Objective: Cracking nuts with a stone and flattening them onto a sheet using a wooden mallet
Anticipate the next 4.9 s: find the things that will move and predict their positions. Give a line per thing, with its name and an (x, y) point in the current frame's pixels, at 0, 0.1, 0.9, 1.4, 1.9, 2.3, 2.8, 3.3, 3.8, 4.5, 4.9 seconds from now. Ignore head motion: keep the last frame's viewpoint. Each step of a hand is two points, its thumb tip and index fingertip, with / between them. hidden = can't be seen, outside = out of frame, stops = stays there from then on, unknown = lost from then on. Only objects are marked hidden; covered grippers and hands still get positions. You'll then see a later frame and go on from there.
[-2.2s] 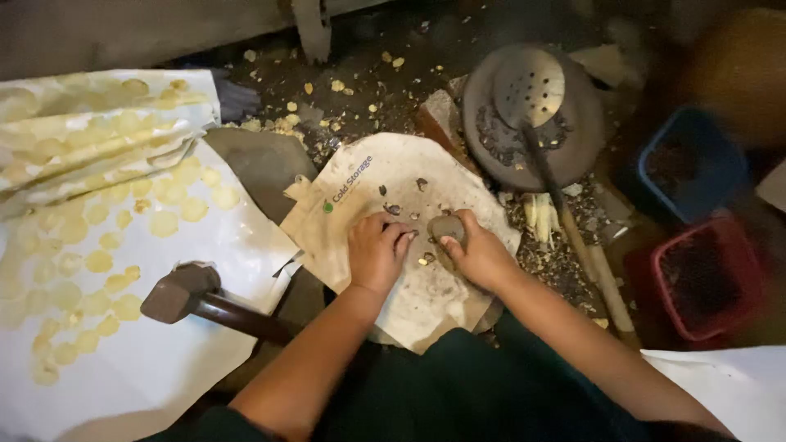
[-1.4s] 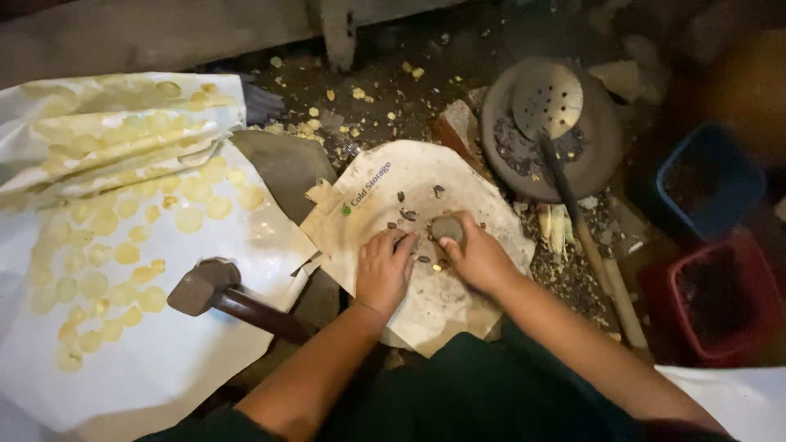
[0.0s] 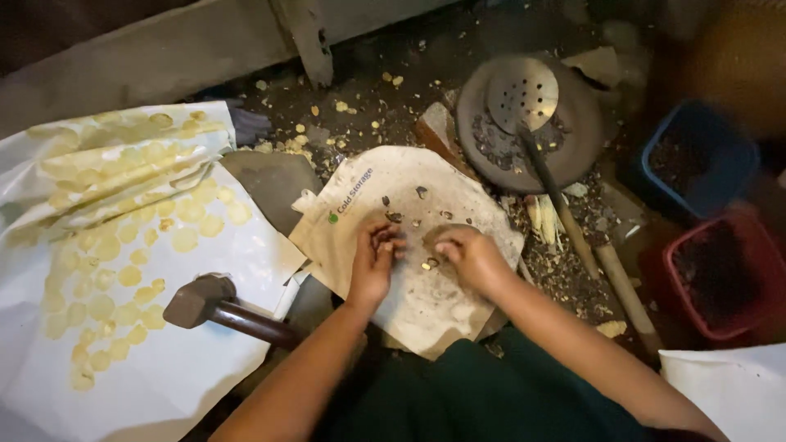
long-handled perforated metal skimmer: (536, 156) (536, 156) (536, 156) (536, 156) (536, 156) (534, 158) (587, 166) (592, 166) (553, 164) (583, 171) (567, 149)
small pale nut kernel: (426, 265) (426, 265) (452, 267) (469, 269) (448, 268) hidden hidden hidden hidden hidden hidden
left hand: (389, 244)/(387, 226) (419, 253)/(418, 240) (490, 242)/(485, 236) (471, 275)/(468, 264) (451, 272)/(448, 254) (448, 288)/(445, 283) (416, 236)/(412, 223) (425, 277)/(417, 275) stops
right hand: (436, 253)/(437, 249) (454, 247)/(454, 239) (489, 257)/(489, 265) (473, 251)/(479, 284) (489, 223)/(491, 231) (553, 217)/(562, 220) (617, 232)/(610, 203) (614, 230)/(616, 200) (597, 224)/(594, 204) (607, 241)/(611, 206) (577, 216)/(594, 191)

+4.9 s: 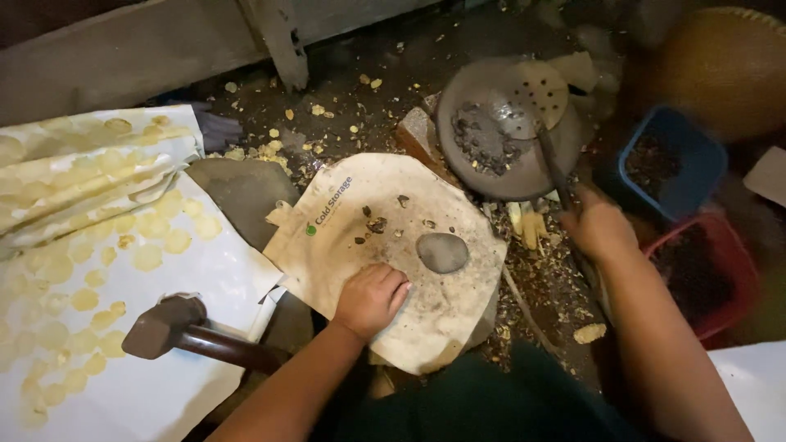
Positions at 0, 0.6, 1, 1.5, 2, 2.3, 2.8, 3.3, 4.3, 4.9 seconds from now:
round grey stone: (442, 253) (442, 253) (441, 248) (439, 242) (417, 242) (415, 246) (426, 258) (426, 266) stops
dark brown mallet: (189, 336) (189, 336) (189, 336) (189, 336) (189, 336) (189, 336) (189, 336) (189, 336) (216, 320) (146, 269)
left hand: (409, 285)/(401, 285) (407, 286)/(401, 287) (390, 262)/(381, 252) (397, 256)/(397, 250) (398, 257)/(395, 242) (398, 256)/(395, 243) (399, 256)/(393, 247) (398, 257)/(404, 252) (117, 281)/(111, 256) (85, 313)/(46, 286)
right hand: (558, 217)/(574, 191) (493, 168)/(510, 165) (398, 248)/(403, 237) (435, 262)/(441, 229) (407, 259)/(420, 235) (404, 260)/(419, 239) (426, 287)/(434, 241) (429, 298)/(429, 247) (222, 338)/(240, 304) (149, 290)/(179, 261)

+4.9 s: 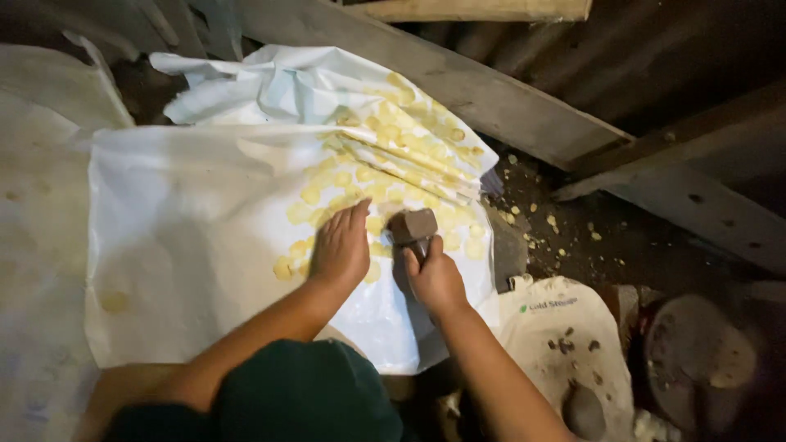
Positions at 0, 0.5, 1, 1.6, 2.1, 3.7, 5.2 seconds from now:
dark brown mallet: (416, 238) (431, 224) (431, 216) (419, 240) (420, 228) (442, 324) (442, 324)
long-handled perforated metal skimmer: (705, 395) (705, 395) (705, 395) (705, 395) (705, 395) (675, 379) (704, 424)
left hand: (361, 232)/(367, 199) (378, 265)/(364, 229) stops
right hand: (406, 253)/(429, 248) (417, 237)/(436, 239) (414, 227)/(435, 229) (410, 252)/(430, 253) (407, 240)/(427, 243) outside outside

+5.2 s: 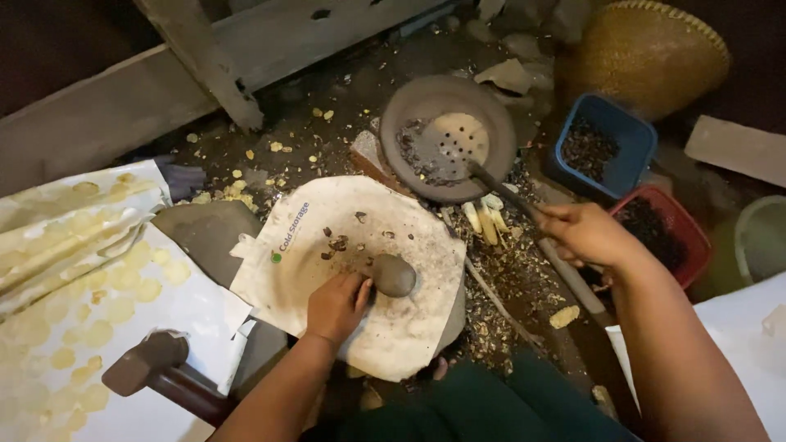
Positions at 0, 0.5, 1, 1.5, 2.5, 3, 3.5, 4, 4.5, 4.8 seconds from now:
round grey stone: (393, 275) (393, 275) (393, 275) (393, 275) (393, 275) (393, 275) (393, 275) (393, 275) (383, 272) (432, 263)
long-handled perforated metal skimmer: (489, 180) (510, 169) (501, 173) (476, 186) (471, 186) (476, 178) (466, 180) (458, 160) stops
left hand: (371, 285)/(364, 285) (370, 284)/(360, 288) (370, 284)/(360, 286) (359, 266)/(363, 263) unknown
right hand: (541, 229)/(539, 220) (551, 231)/(550, 230) (550, 234)/(542, 221) (542, 239)/(542, 227) (523, 233)/(529, 225) (522, 234)/(528, 224) (522, 240)/(528, 226) (517, 239)/(525, 220) (387, 300)/(371, 265) (424, 266)/(423, 244)

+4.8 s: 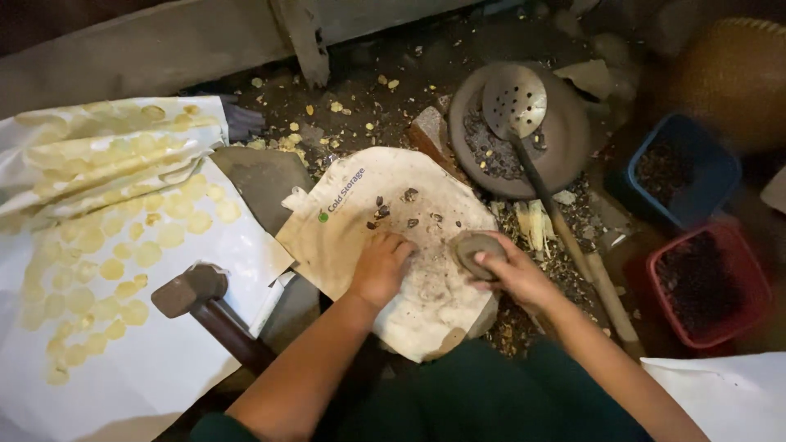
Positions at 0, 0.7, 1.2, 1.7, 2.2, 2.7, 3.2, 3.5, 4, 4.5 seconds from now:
round grey stone: (478, 254) (431, 255) (426, 237) (425, 235) (413, 245) (413, 234) (413, 230) (405, 238) (451, 240) (452, 234)
left hand: (410, 258)/(415, 248) (400, 254)/(405, 247) (408, 254)/(402, 242) (386, 250)/(387, 244) (389, 247)/(390, 240) (374, 251)/(372, 248) (373, 257)/(375, 254) (374, 258)/(375, 255) (421, 244)/(419, 214) (396, 251)/(393, 244)
right hand: (474, 256)/(474, 234) (427, 269)/(428, 239) (421, 253)/(427, 227) (418, 242)/(425, 220) (414, 266)/(417, 240) (413, 254)/(418, 225) (409, 243)/(414, 219) (406, 256)/(410, 229) (448, 257)/(458, 230) (444, 253)/(442, 223)

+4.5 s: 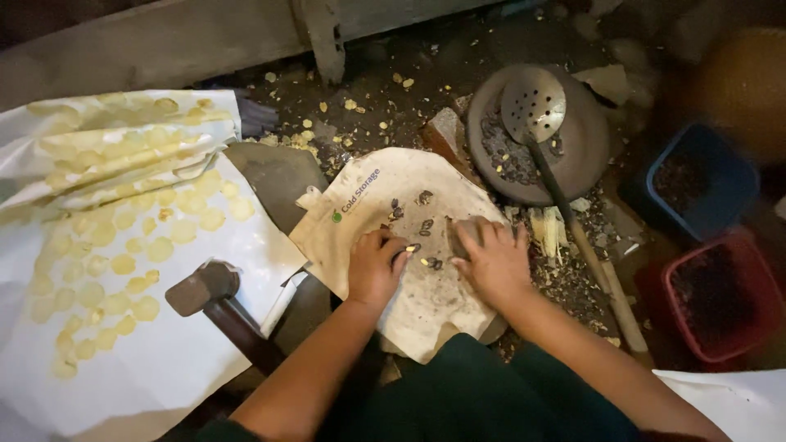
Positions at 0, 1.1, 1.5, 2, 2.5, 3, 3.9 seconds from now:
dark brown mallet: (222, 311) (222, 311) (222, 311) (222, 311) (246, 287) (268, 208) (235, 207)
left hand: (408, 254)/(404, 247) (423, 264)/(422, 258) (396, 235)/(403, 242) (127, 220)/(132, 202) (184, 248)/(194, 235) (232, 239)/(227, 232) (206, 285)/(210, 282)
right hand: (457, 258)/(455, 227) (453, 262)/(445, 254) (474, 204)/(483, 201) (324, 268)/(324, 241) (249, 300)/(270, 277) (261, 235)/(283, 243) (218, 226)/(255, 215)

